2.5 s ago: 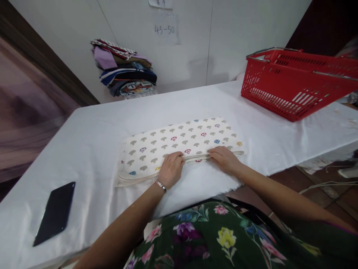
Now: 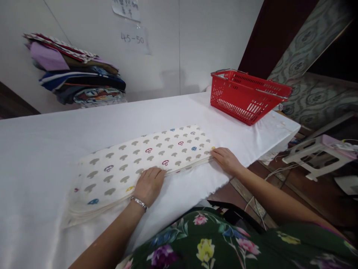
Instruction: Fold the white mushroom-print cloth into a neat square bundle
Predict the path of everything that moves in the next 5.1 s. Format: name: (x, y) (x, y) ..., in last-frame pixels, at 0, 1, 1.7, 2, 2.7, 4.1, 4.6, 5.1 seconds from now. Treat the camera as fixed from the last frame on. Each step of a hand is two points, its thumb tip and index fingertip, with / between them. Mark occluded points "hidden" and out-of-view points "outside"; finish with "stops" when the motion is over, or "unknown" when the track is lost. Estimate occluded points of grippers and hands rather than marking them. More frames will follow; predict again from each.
left hand: (161, 176)/(166, 173) (164, 179)/(166, 175) (132, 196)/(139, 186) (93, 220)/(104, 201) (109, 192)/(105, 179) (119, 162)/(109, 154) unknown
right hand: (214, 158)/(208, 154) (195, 164)/(189, 153) (189, 171)/(182, 157) (190, 171)/(182, 157) unknown

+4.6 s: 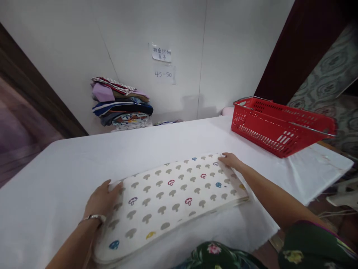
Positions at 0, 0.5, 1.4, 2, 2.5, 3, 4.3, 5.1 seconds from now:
white mushroom-print cloth: (179, 194) (178, 194) (174, 171) (175, 177) (176, 180) (177, 185) (174, 173) (173, 171)
right hand: (218, 158)/(221, 155) (216, 157)/(216, 157) (211, 146)/(214, 144) unknown

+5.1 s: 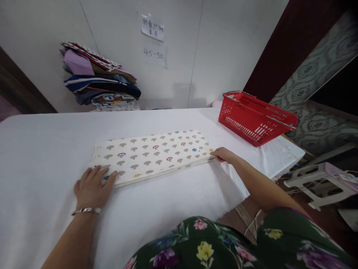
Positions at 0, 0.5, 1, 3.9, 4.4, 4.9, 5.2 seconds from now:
left hand: (113, 172)/(109, 169) (113, 172)/(109, 168) (113, 175)/(110, 170) (118, 158)/(112, 150) (87, 179)/(82, 170) (176, 173)/(175, 161) (184, 173)/(183, 162)
right hand: (210, 154)/(215, 156) (210, 155)/(216, 158) (212, 155)/(214, 156) (194, 142)/(195, 137) unknown

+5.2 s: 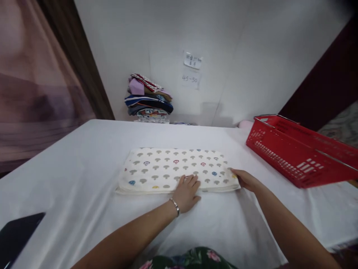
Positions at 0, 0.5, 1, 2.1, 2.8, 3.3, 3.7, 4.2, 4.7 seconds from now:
white mushroom-print cloth: (182, 170) (184, 171) (165, 175) (154, 170) (151, 170) (154, 168) (157, 168) (162, 170) (172, 178)
left hand: (200, 198)/(202, 184) (208, 167)/(206, 162) unknown
right hand: (229, 171)/(226, 175) (228, 163)/(224, 165) (175, 149)/(179, 149) (118, 169)/(124, 166) (164, 182)/(164, 170) (163, 187)/(167, 167) (179, 189)/(179, 172) (192, 182)/(191, 168) (201, 188)/(204, 177)

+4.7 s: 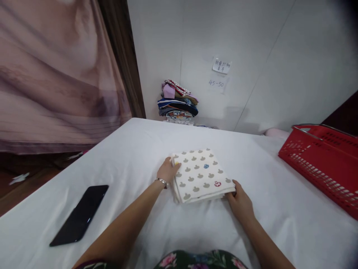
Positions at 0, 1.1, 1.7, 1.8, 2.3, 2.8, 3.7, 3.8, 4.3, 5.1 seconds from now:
left hand: (179, 164)/(173, 160) (176, 155)/(172, 154) (176, 159)/(172, 158) (175, 157)/(172, 157) (169, 164)/(170, 165) (170, 171)/(171, 167) (172, 172)/(174, 171) (173, 172)/(174, 171) (176, 167)/(174, 171) (169, 159)/(168, 152)
right hand: (230, 189)/(232, 180) (231, 187)/(227, 171) (208, 150)/(209, 155) (208, 150)/(209, 154) (188, 161)/(186, 161) (176, 177)/(177, 172) (177, 177)/(173, 175) (177, 177)/(173, 174) (180, 178)/(174, 176) (191, 204)/(181, 192)

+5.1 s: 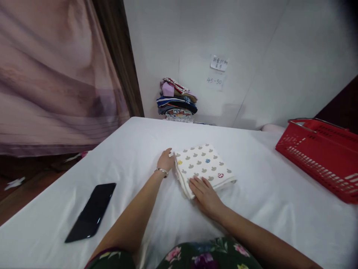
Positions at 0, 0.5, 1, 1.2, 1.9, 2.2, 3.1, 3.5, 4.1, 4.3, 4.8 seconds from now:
white mushroom-print cloth: (202, 168) (201, 168) (203, 167) (201, 168) (201, 169) (202, 170) (201, 171) (203, 170) (204, 171) (205, 171) (209, 136)
left hand: (173, 156)/(171, 149) (174, 154)/(176, 152) (196, 171)/(195, 163) (199, 179)/(195, 168) (197, 180)/(194, 168) (198, 181)/(194, 169) (201, 171)/(192, 160) (184, 158)/(176, 151) (182, 157)/(179, 156) (183, 156)/(183, 154) (187, 130)/(185, 121)
right hand: (197, 197)/(187, 186) (193, 196)/(186, 186) (230, 186)/(226, 172) (232, 181)/(235, 169) (236, 180)/(232, 173) (238, 184)/(232, 177) (203, 158)/(203, 149) (211, 148)/(214, 144) (210, 146)/(210, 140) (215, 145)/(214, 134) (233, 127)/(231, 105)

